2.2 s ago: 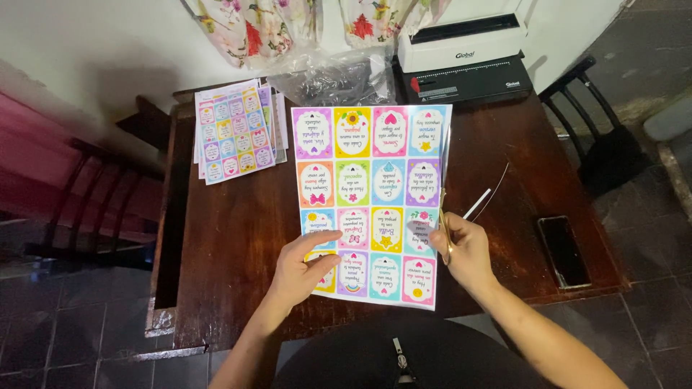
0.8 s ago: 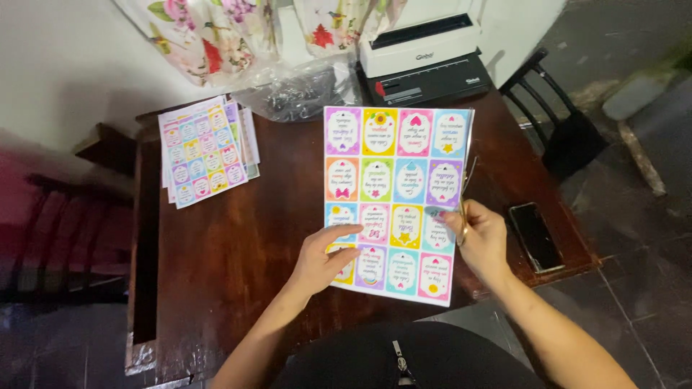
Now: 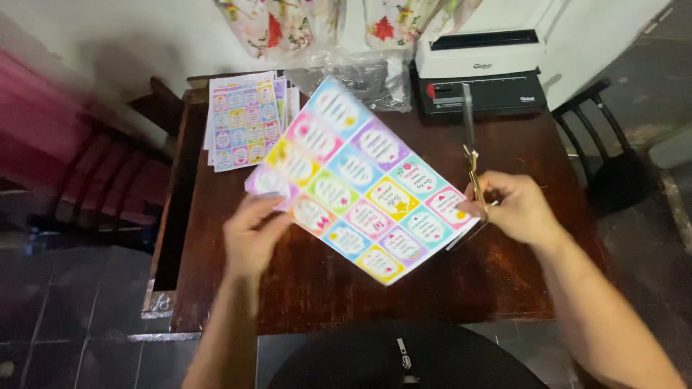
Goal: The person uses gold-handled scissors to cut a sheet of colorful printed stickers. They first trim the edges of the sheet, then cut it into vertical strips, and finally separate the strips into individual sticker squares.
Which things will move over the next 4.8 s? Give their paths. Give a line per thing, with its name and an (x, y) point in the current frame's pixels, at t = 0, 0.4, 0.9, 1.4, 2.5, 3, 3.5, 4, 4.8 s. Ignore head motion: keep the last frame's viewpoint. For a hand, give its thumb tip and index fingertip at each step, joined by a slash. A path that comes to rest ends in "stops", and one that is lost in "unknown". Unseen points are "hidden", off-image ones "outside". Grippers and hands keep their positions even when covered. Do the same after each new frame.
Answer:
gold-handled scissors: (471, 162) (430, 129) (453, 262) (455, 257) (450, 254) (448, 252) (448, 252) (455, 260) (454, 264)
colorful sticker sheet: (362, 186) (362, 219) (319, 168) (331, 170) (331, 172) (330, 172) (329, 169) (345, 188) (345, 188)
left hand: (287, 218)/(282, 200) (295, 247)/(298, 232) (273, 221)/(269, 203) (281, 220)/(277, 201) (281, 224)/(277, 204) (280, 223)/(276, 205) (280, 223)/(276, 204) (290, 232)/(289, 212) (290, 232)/(290, 213)
right hand: (463, 208)/(470, 202) (449, 181)/(456, 177) (455, 304)/(448, 299) (457, 304)/(450, 296) (449, 299)/(447, 296) (443, 296)/(447, 299) (441, 295)/(448, 300) (447, 291)/(444, 288) (439, 284)/(445, 289)

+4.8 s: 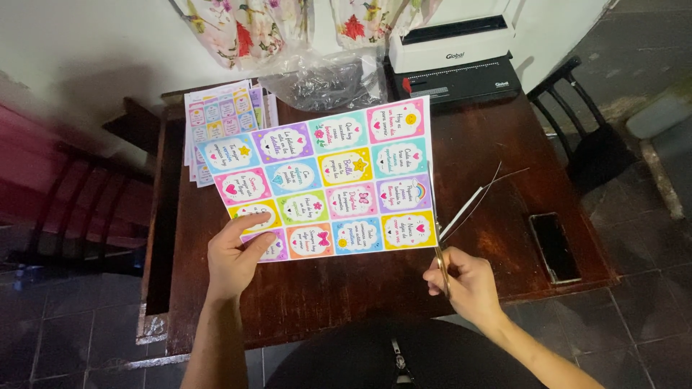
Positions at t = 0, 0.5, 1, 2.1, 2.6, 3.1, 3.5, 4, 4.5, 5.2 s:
gold-handled scissors: (439, 251) (444, 242) (445, 236) (454, 229) (469, 235) (512, 236) (517, 201) (411, 110) (437, 192) (409, 259)
colorful sticker sheet: (322, 187) (334, 198) (338, 202) (348, 211) (364, 208) (412, 201) (401, 180) (354, 210) (292, 158) (342, 159)
left hand: (271, 238)/(269, 219) (279, 243)/(276, 224) (282, 245)/(280, 227) (290, 248)/(289, 230) (305, 242)/(305, 223) (354, 224)/(356, 207) (352, 220)/(351, 201) (291, 271)/(297, 255) (285, 220)/(278, 199) (324, 222)/(318, 200)
right hand: (426, 272)/(433, 276) (434, 266)/(425, 261) (432, 258)/(429, 256) (443, 255)/(441, 259) (452, 258)/(455, 263) (492, 249)/(494, 263) (483, 227)/(488, 230) (429, 165)/(436, 157) (440, 233)/(444, 230) (415, 300)/(414, 297)

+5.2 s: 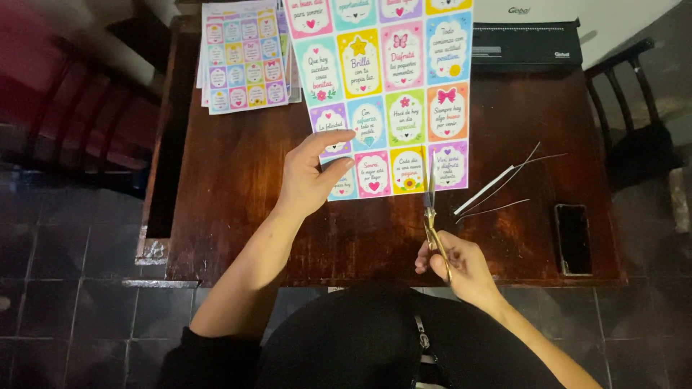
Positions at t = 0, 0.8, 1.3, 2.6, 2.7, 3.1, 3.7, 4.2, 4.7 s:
gold-handled scissors: (430, 218) (432, 219) (431, 219) (426, 212) (425, 211) (424, 207) stops
colorful sticker sheet: (385, 94) (383, 94) (384, 93) (375, 90) (374, 90) (373, 95) (378, 112) (387, 116) (384, 114)
left hand: (351, 163)/(349, 136) (350, 164)/(349, 137) (349, 165)/(348, 137) (344, 162)/(342, 136) (344, 162)/(341, 136) (343, 168)/(342, 142) (341, 180)/(342, 151) (348, 181)/(350, 155) (348, 181)/(348, 155)
right hand: (431, 260)/(426, 257) (433, 261)/(428, 256) (431, 261)/(426, 257) (418, 251)/(423, 255) (417, 251)/(422, 254) (418, 250)/(422, 254) (426, 240)/(413, 239) (417, 234)/(417, 239) (417, 233)/(419, 240)

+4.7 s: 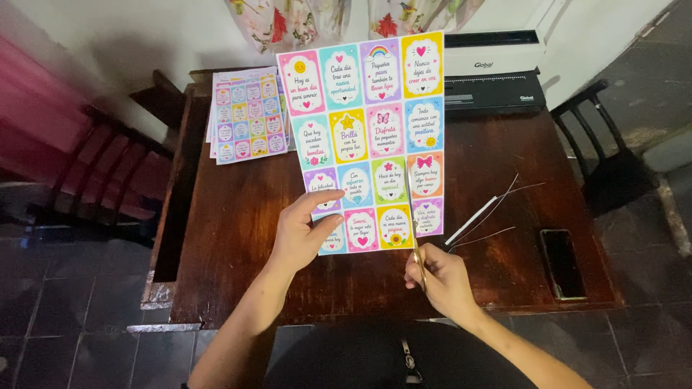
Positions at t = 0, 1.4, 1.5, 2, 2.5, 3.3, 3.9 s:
gold-handled scissors: (414, 236) (410, 214) (410, 214) (407, 212) (402, 207) (401, 211) (413, 202)
colorful sticker sheet: (369, 158) (370, 167) (369, 166) (365, 169) (363, 183) (363, 189) (375, 199)
left hand: (341, 219)/(339, 195) (341, 226)/(340, 202) (340, 226)/(340, 202) (337, 228)/(337, 204) (333, 243)/(333, 219) (332, 247)/(333, 223) (343, 254)/(345, 231)
right hand: (408, 264)/(412, 271) (400, 239)/(401, 242) (398, 239)/(407, 250) (397, 243)/(407, 248) (394, 232)/(394, 232) (390, 229)/(392, 232) (402, 222)/(406, 233)

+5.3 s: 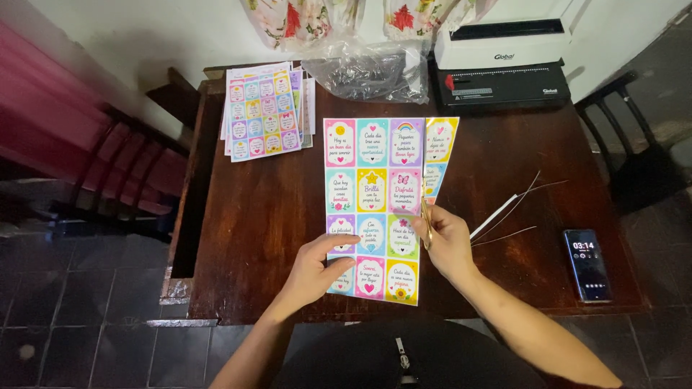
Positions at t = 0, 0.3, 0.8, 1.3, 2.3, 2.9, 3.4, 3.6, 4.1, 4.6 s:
gold-handled scissors: (424, 201) (416, 195) (409, 179) (411, 235) stops
colorful sticker sheet: (383, 210) (377, 211) (341, 190) (340, 102) (365, 119) (365, 120) (365, 118) (363, 118) (359, 121) (353, 121)
narrow strip of four stickers: hidden (424, 168) (388, 223) stops
left hand: (353, 263)/(356, 241) (352, 258)/(356, 236) (333, 236)/(333, 215) (342, 171)/(334, 142) (357, 189)/(352, 159) (356, 190)/(351, 160) (356, 190)/(351, 160) (357, 190)/(351, 161) (354, 191)/(347, 161) (350, 191)/(344, 161)
right hand: (412, 219)/(410, 222) (407, 214)/(407, 225) (401, 203)/(410, 217) (411, 274)/(411, 273) (413, 279)/(418, 279) (414, 284)/(413, 280) (416, 285)/(413, 279) (416, 283)/(413, 279) (411, 282)/(418, 284) (408, 279)/(417, 282)

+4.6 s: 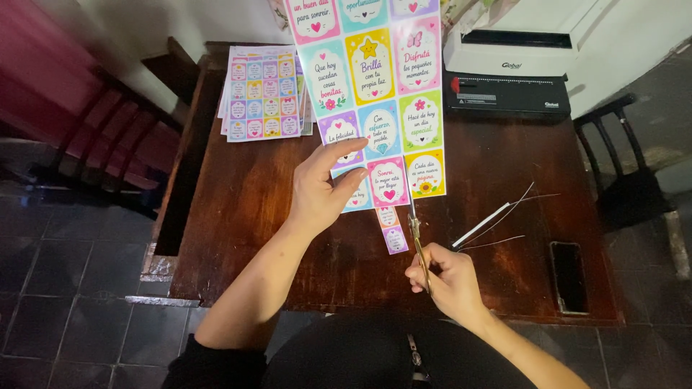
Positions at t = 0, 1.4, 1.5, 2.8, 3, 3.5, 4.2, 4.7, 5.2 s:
gold-handled scissors: (415, 229) (416, 233) (416, 233) (412, 226) (415, 227) (416, 229) (416, 230) (423, 220) (423, 216)
colorful sticker sheet: (376, 103) (387, 141) (387, 141) (388, 174) (394, 178) (395, 179) (394, 180) (404, 195) (403, 199)
left hand: (364, 173)/(362, 142) (375, 204)/(374, 177) (375, 204)/(374, 177) (368, 203)/(365, 168) (373, 206)/(371, 172) (373, 207)/(373, 173) (374, 209)/(372, 174) (380, 224)/(381, 188) (381, 227)/(382, 192)
right hand: (406, 269)/(415, 273) (407, 265)/(414, 272) (407, 265)/(414, 271) (406, 250)/(400, 254) (410, 251)/(402, 250) (408, 254)/(407, 259) (405, 256)/(411, 264) (413, 245)/(405, 230) (411, 243)/(411, 240)

